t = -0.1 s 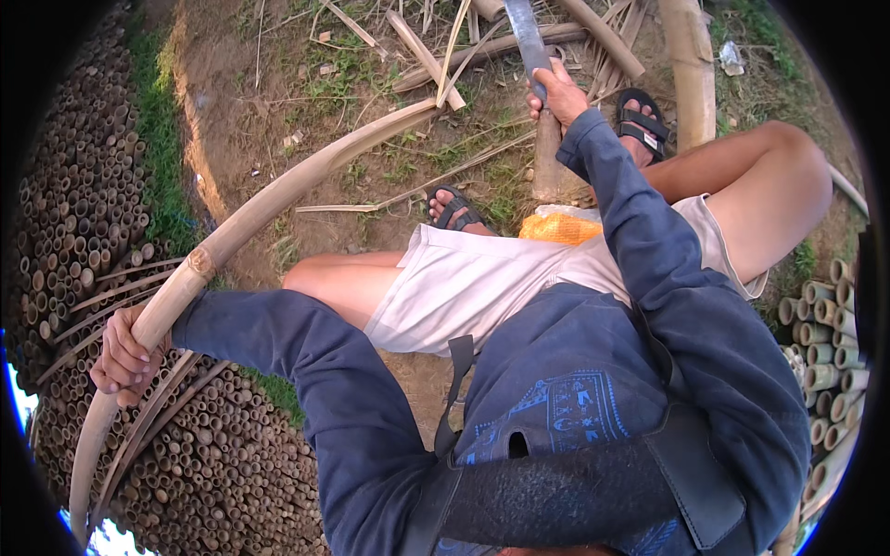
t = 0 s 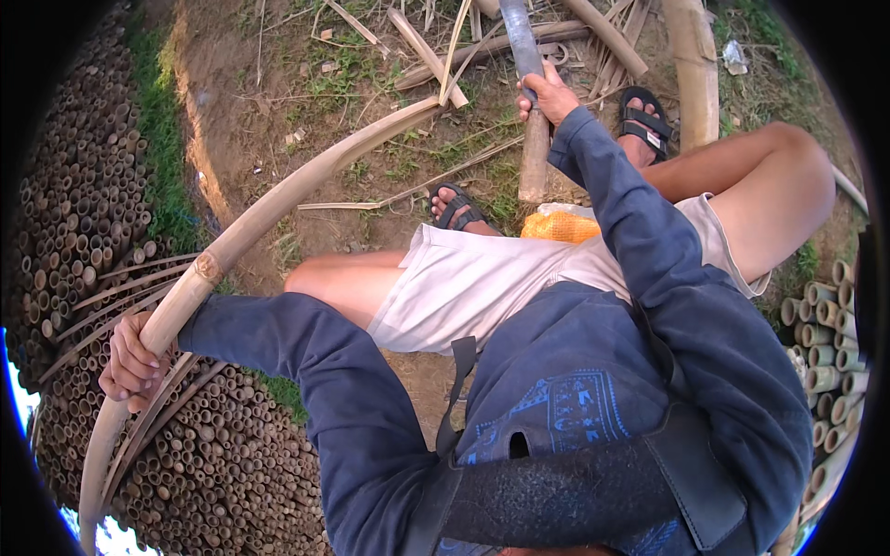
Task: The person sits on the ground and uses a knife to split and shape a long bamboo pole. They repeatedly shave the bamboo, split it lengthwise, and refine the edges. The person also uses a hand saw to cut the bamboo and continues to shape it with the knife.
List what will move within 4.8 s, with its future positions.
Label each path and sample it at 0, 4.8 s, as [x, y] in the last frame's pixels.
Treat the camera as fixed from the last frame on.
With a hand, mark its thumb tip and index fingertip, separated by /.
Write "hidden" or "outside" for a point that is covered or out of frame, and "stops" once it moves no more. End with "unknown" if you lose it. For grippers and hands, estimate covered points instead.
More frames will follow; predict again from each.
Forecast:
long bamboo pole with notched end: [222, 252] [160, 198]
machete knife with wooden handle: [526, 53] [399, 117]
left hand: [133, 409]/[128, 391] [27, 286]/[33, 285]
right hand: [521, 76]/[521, 66] [447, 144]/[446, 132]

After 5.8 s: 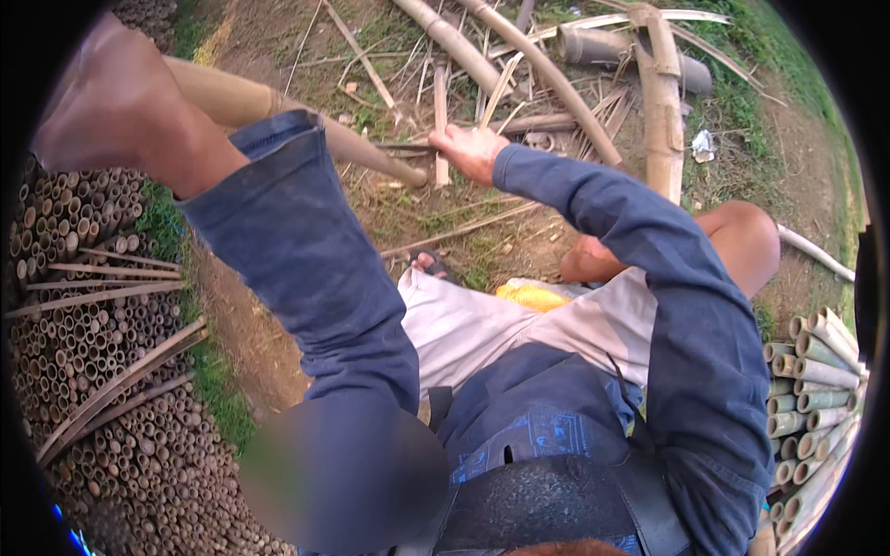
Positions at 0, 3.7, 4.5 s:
long bamboo pole with notched end: hidden [264, 161] [245, 188]
machete knife with wooden handle: [414, 145] [423, 178] [438, 181]
right hand: [450, 155]/[436, 141] [450, 202]/[447, 189] [479, 209]/[462, 187]

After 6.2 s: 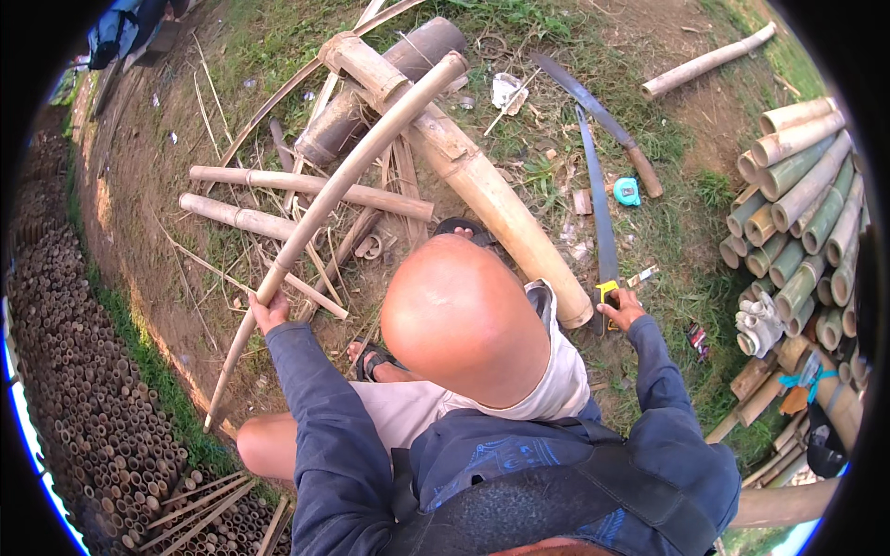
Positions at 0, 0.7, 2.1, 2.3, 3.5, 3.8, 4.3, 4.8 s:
long bamboo pole with notched end: [303, 234] [307, 220] [304, 255] [302, 257] [307, 256] [308, 251] [301, 250] [315, 258]
hand saw with yellow and black handle: [602, 222] [623, 251] [485, 172] [469, 170] [508, 200] [518, 243] [520, 230] [507, 213]
left hand: [240, 293]/[254, 287] [379, 154]/[367, 126] [422, 160]/[406, 145] [421, 159]/[406, 144] [426, 154]/[405, 144] [425, 154]/[406, 136] [414, 148]/[396, 133] [431, 162]/[411, 150]
right hand: [600, 300]/[612, 288] [623, 337]/[628, 318] [538, 243]/[543, 212] [522, 252]/[526, 219] [569, 291]/[579, 267] [571, 324]/[581, 296] [573, 309]/[582, 283] [561, 279]/[570, 257]

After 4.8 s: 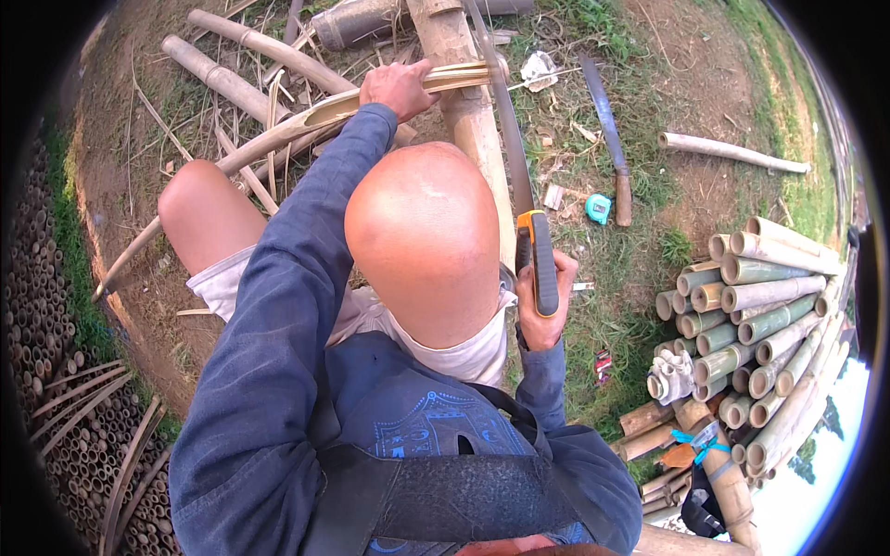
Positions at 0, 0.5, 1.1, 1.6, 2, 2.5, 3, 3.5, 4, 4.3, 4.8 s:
long bamboo pole with notched end: [273, 139] [267, 146] [264, 148] [264, 142] [263, 146] [266, 144] [255, 151] [252, 154] [257, 136] [181, 133] [91, 256]
machete knife with wooden handle: [612, 139] [612, 139] [612, 139] [612, 139] [612, 139] [612, 139] [612, 139] [612, 139] [609, 128] [603, 117] [752, 54]
hand saw with yellow and black handle: [516, 167] [555, 160] [574, 136] [570, 156] [525, 146] [522, 185] [574, 197] [567, 109] stops
left hand: [437, 92]/[423, 74] [458, 93]/[440, 70] [406, 42]/[406, 27] [422, 90]/[398, 83] [429, 101]/[393, 86] [430, 101]/[395, 91] [429, 104]/[397, 88] [206, 181]/[219, 193] [168, 177]/[181, 177] [95, 194]/[103, 196] unknown
right hand: [522, 254]/[541, 238] [555, 274]/[583, 257] [541, 201]/[562, 180] [543, 199]/[564, 183] [528, 248]/[545, 224] [526, 268]/[544, 247] [568, 296]/[591, 277] [597, 188]/[611, 171] [611, 165]/[628, 153] [610, 148]/[612, 144] [740, 90]/[714, 57]

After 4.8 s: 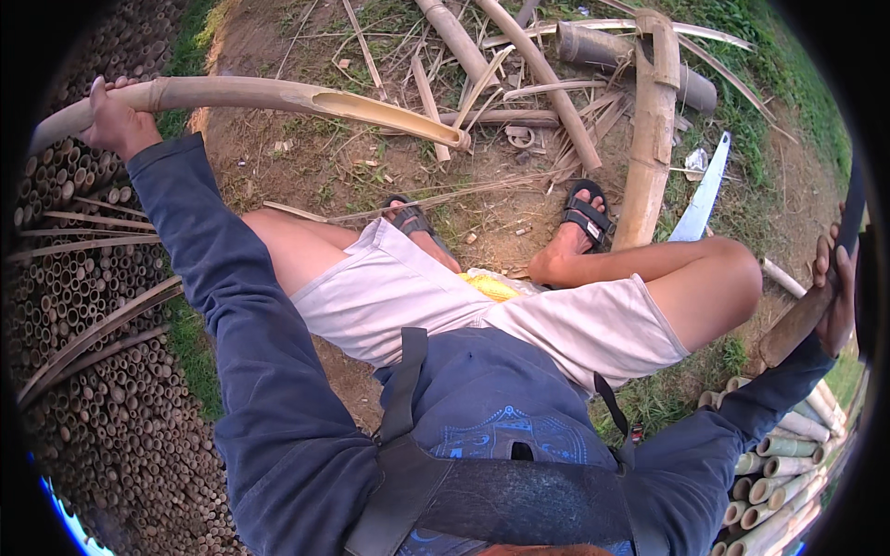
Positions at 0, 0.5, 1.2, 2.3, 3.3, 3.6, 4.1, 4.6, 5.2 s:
long bamboo pole with notched end: [216, 92] [195, 163] [199, 215] [191, 233] [183, 222] [183, 220] [176, 219] [176, 229] [177, 230]
machete knife with wooden handle: [850, 222] [373, 137] [340, 156] [347, 160] [366, 163] [371, 166] [333, 166] [343, 159] [373, 155]
left hand: [107, 79]/[89, 102] [111, 147]/[74, 195] [114, 180]/[74, 265] [115, 171]/[68, 268] [104, 178]/[69, 251] [101, 180]/[65, 257] [103, 190]/[72, 232] [100, 206]/[69, 278] [101, 203]/[73, 267]
right hand: [838, 241]/[831, 217] [398, 164]/[401, 156] [372, 196]/[372, 180] [389, 194]/[387, 182] [406, 193]/[408, 179] [412, 195]/[411, 182] [377, 200]/[374, 187] [373, 197]/[369, 181] [393, 191]/[392, 178]

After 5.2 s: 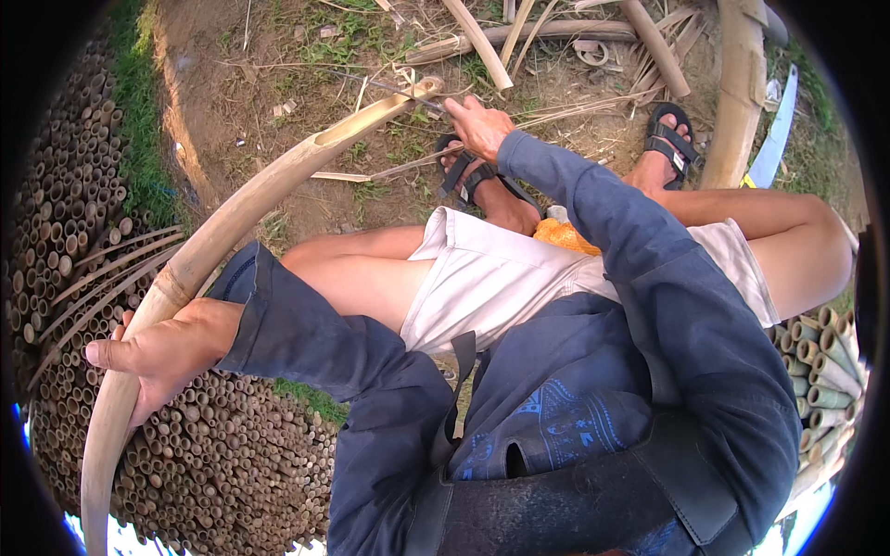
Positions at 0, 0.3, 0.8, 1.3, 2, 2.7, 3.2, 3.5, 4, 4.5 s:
long bamboo pole with notched end: [195, 260] [196, 257] [191, 251] [196, 259] [219, 283] [223, 273] [218, 269] [209, 265] [203, 263] [200, 265]
machete knife with wooden handle: [417, 100] [437, 93] [425, 111] [373, 137] [368, 136] [391, 118] [375, 131] [397, 119] [437, 93] [431, 101]
left hand: [93, 346]/[108, 418] [94, 340]/[107, 415] [99, 326]/[116, 397] [94, 349]/[107, 405] [99, 392]/[120, 448] [96, 402]/[126, 461] [86, 388]/[113, 451] [80, 383]/[107, 441] [92, 348]/[112, 447] [90, 355]/[108, 409]
right hand: [445, 133]/[440, 117] [461, 124]/[454, 109] [471, 123]/[463, 109] [435, 157]/[420, 138] [434, 158]/[421, 138] [434, 145]/[421, 126] [442, 146]/[434, 129] [448, 139]/[439, 125] [468, 120]/[463, 106] [468, 123]/[460, 109]

